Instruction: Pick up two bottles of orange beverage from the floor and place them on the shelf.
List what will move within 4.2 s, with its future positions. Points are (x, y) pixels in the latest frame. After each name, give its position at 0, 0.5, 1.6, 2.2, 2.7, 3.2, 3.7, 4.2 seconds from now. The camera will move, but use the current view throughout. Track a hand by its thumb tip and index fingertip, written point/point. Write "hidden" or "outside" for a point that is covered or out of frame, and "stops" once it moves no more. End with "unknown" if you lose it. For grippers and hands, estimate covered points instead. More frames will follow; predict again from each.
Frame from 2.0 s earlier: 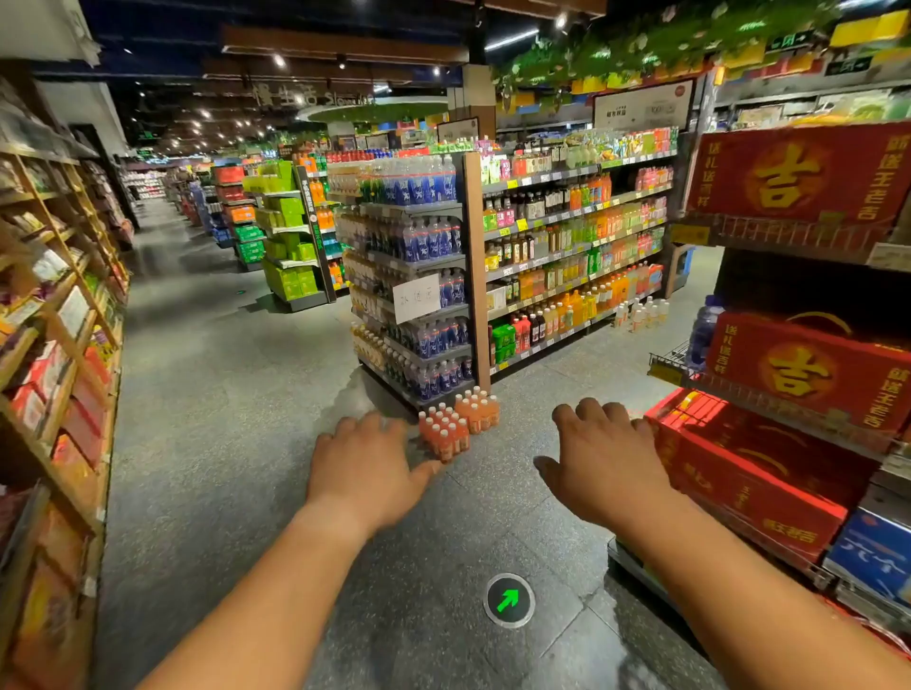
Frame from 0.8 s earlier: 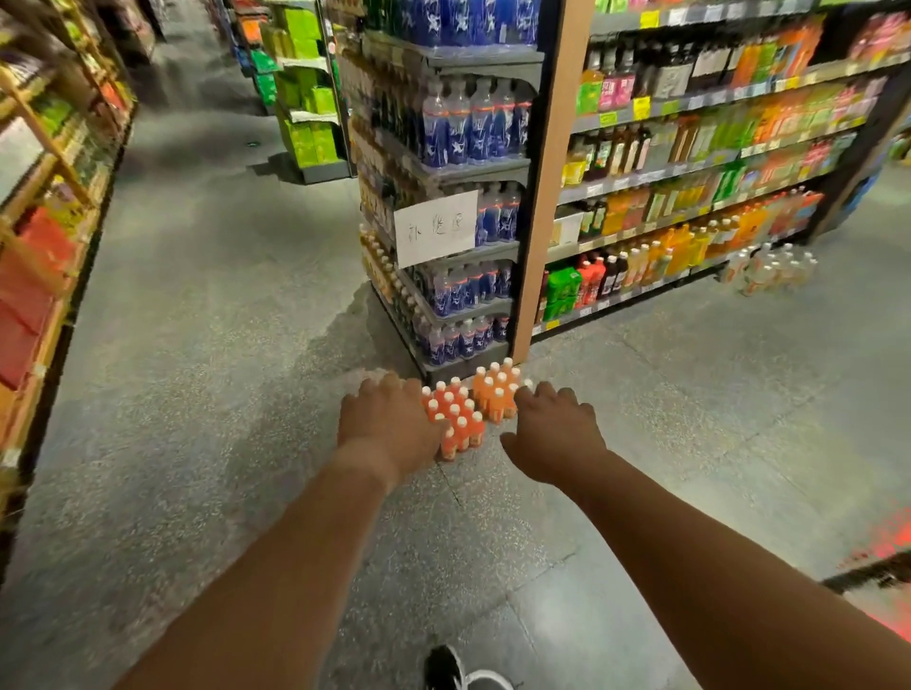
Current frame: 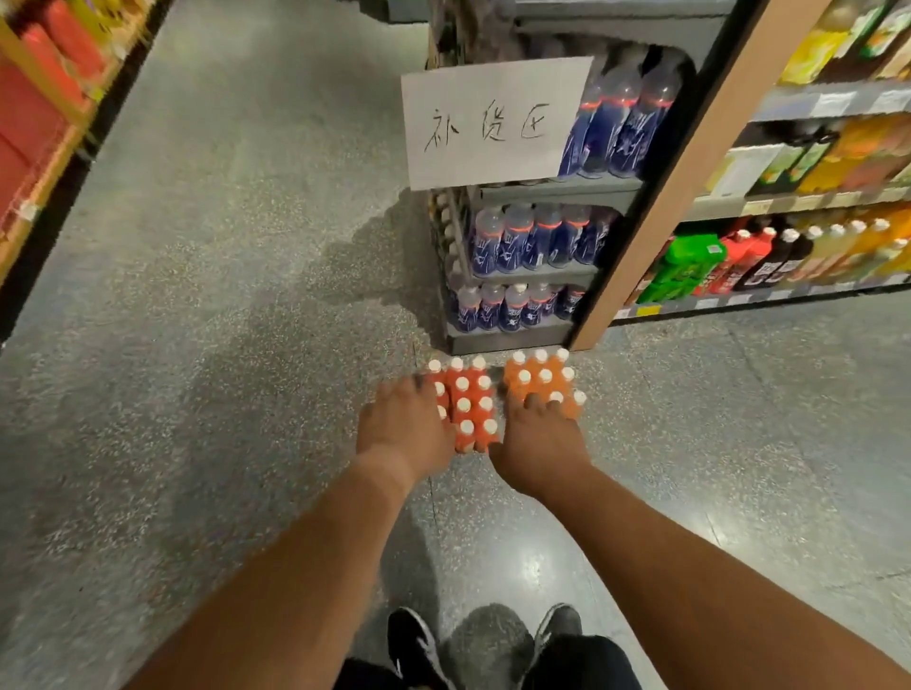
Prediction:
orange drink bottle with white cap: hidden (446, 445) (498, 361) outside outside outside outside outside
orange drink bottle with white cap: (487, 437) hidden (557, 367) outside outside outside outside outside
left hand: (453, 418)/(428, 386) (450, 441)/(444, 423) (498, 324)/(502, 310) outside outside outside outside outside
right hand: (491, 435)/(508, 383) (475, 436)/(477, 414) (569, 325)/(565, 309) outside unknown

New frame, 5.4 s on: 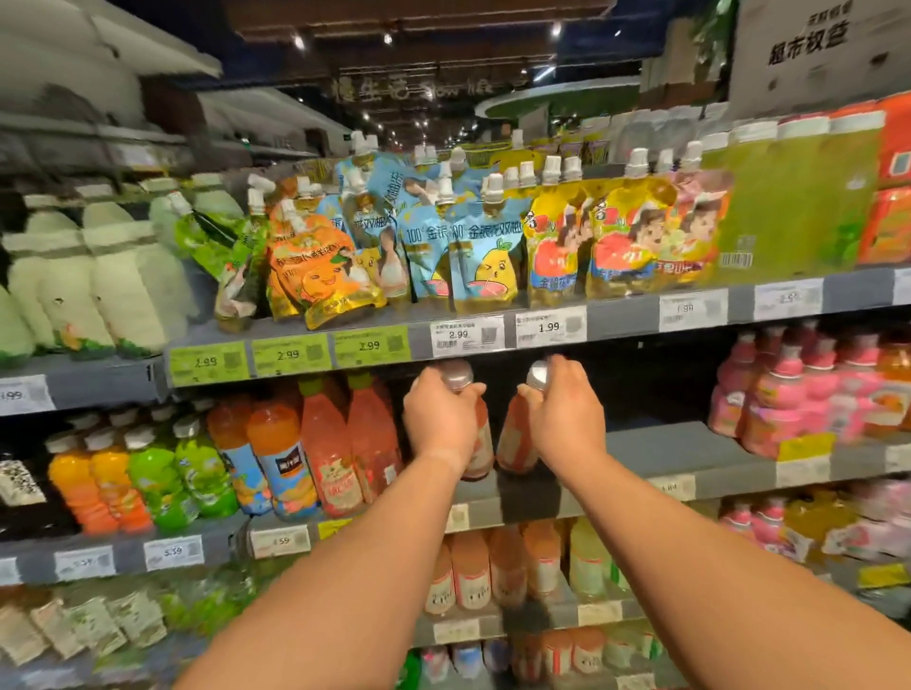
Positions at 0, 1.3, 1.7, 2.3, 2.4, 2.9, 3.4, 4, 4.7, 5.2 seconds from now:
orange drink bottle with white cap: (474, 431) hidden (436, 365) (482, 423) (482, 423) hidden hidden hidden hidden hidden
orange drink bottle with white cap: (521, 427) (471, 365) (468, 362) (523, 419) (523, 419) hidden hidden hidden hidden hidden
right hand: (528, 383)/(545, 372) (463, 393)/(477, 377) (468, 390)/(479, 375) (484, 530)/(503, 517) (412, 624)/(442, 594) unknown

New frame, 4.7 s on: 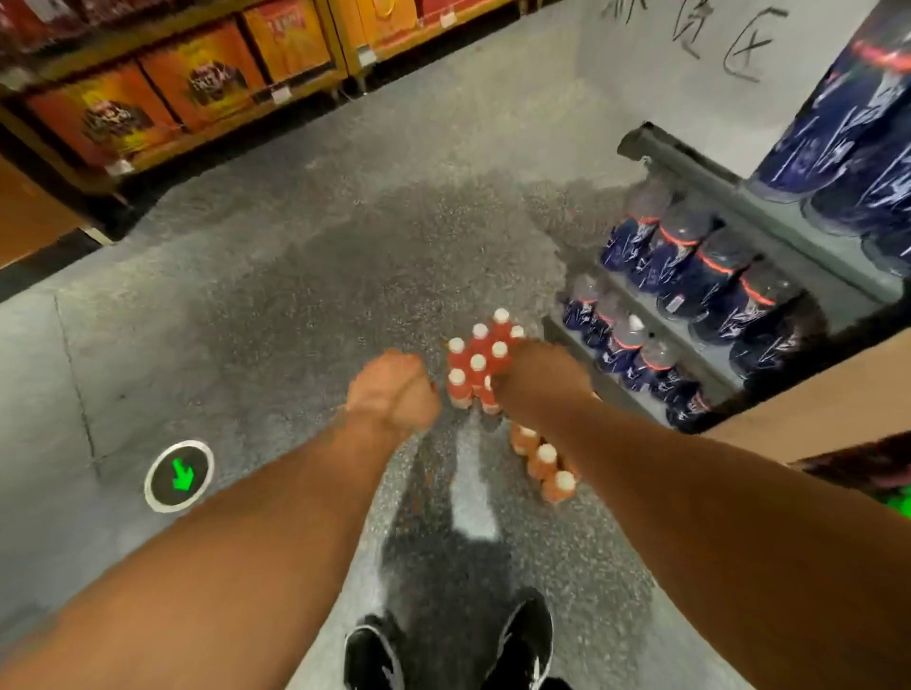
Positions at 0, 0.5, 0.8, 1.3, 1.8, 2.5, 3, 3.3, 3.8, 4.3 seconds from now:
orange drink bottle with white cap: (460, 390) (460, 390) (463, 385) (450, 338) outside hidden hidden hidden hidden hidden
orange drink bottle with white cap: (491, 397) (491, 397) (484, 395) (476, 340) outside hidden hidden hidden hidden hidden
left hand: (425, 385)/(417, 390) (459, 390)/(454, 377) (460, 383)/(458, 375) (456, 320)/(445, 307) outside unknown
right hand: (507, 372)/(504, 363) (477, 393)/(487, 383) (489, 390)/(491, 382) (462, 308)/(488, 305) unknown

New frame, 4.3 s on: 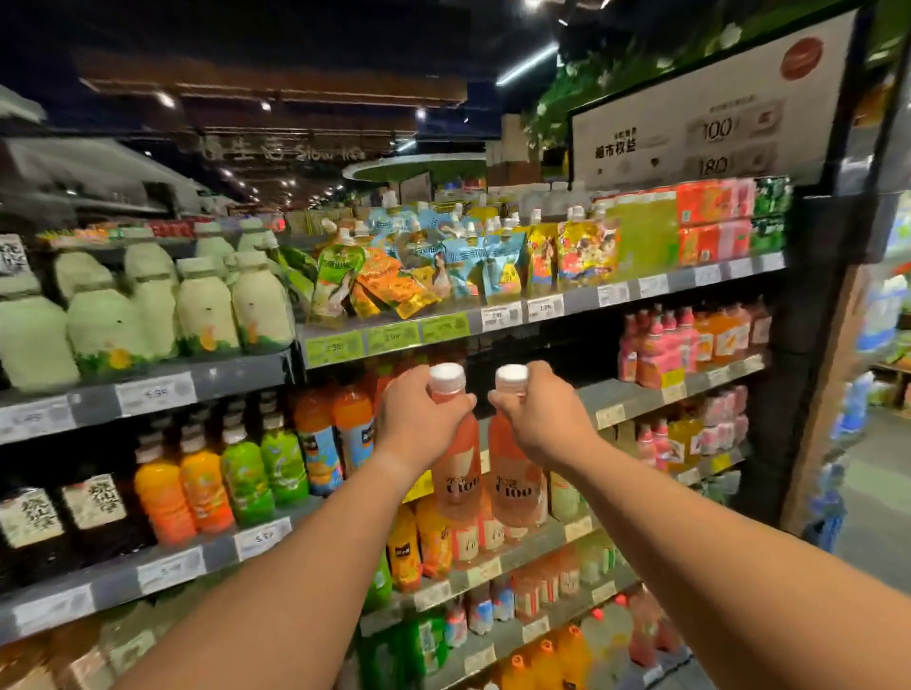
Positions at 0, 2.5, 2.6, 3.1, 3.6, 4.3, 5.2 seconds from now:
orange drink bottle with white cap: (455, 452) (483, 373) (502, 372) (502, 372) hidden hidden hidden
orange drink bottle with white cap: (515, 455) (523, 352) (515, 366) (515, 366) hidden hidden hidden
left hand: (476, 392)/(454, 391) (457, 362)/(447, 364) (475, 357)/(460, 364) (492, 475)/(465, 505) unknown
right hand: (490, 388)/(520, 383) (512, 329)/(499, 337) (500, 340)/(503, 350) (545, 428)/(538, 429) unknown

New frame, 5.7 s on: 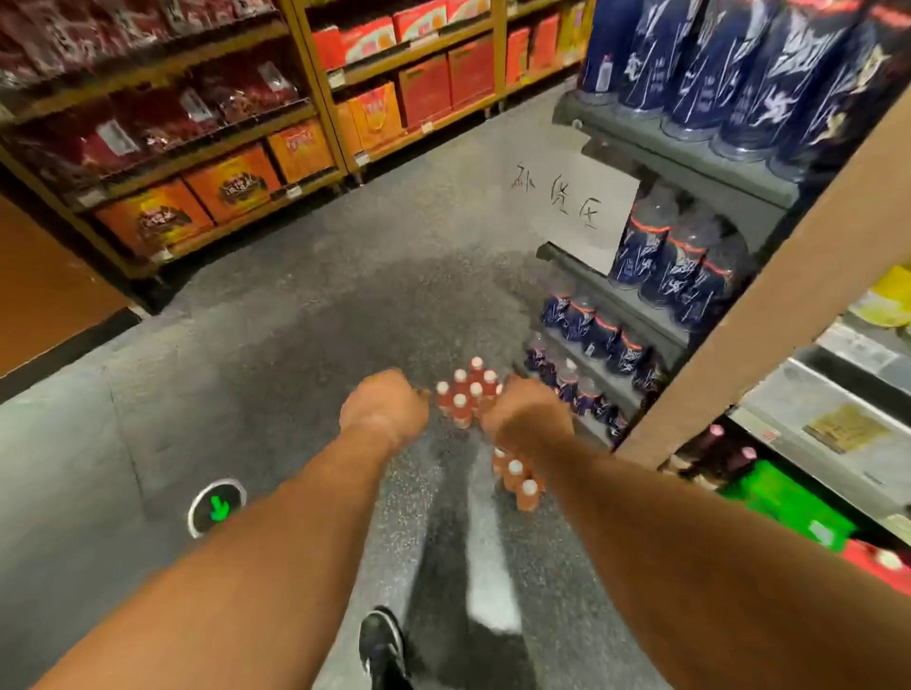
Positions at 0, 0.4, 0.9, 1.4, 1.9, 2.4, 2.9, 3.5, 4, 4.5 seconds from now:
orange drink bottle with white cap: (446, 398) (446, 398) (447, 401) (444, 406) (423, 307) (460, 67) hidden hidden hidden hidden
orange drink bottle with white cap: (461, 413) (461, 413) (456, 411) (455, 411) (450, 317) (531, 71) hidden hidden hidden hidden
left hand: (426, 388)/(406, 397) (421, 379)/(413, 379) (445, 395)/(446, 375) (439, 395)/(441, 389) (425, 285)/(414, 271) outside unknown
right hand: (491, 400)/(494, 401) (439, 386)/(450, 376) (454, 403)/(463, 392) (455, 396)/(460, 392) (448, 293)/(458, 281) outside unknown

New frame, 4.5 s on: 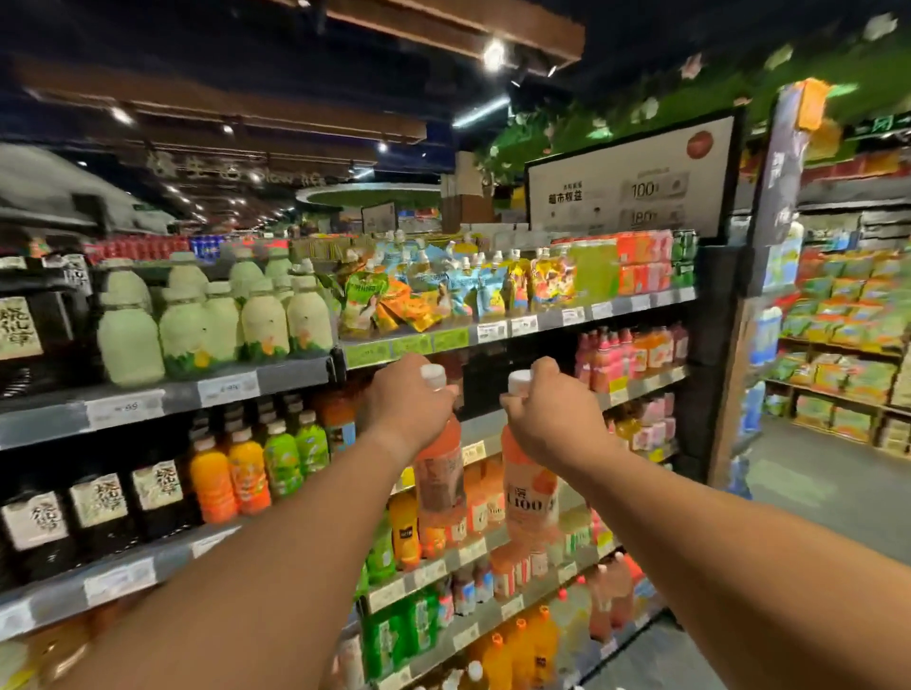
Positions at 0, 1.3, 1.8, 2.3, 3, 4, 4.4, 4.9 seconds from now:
orange drink bottle with white cap: (440, 455) (478, 388) (467, 390) (456, 392) (503, 376) hidden hidden hidden
orange drink bottle with white cap: (530, 467) (491, 383) (485, 380) (478, 377) (520, 370) hidden hidden hidden
right hand: (507, 390)/(532, 381) (477, 371)/(473, 375) unknown

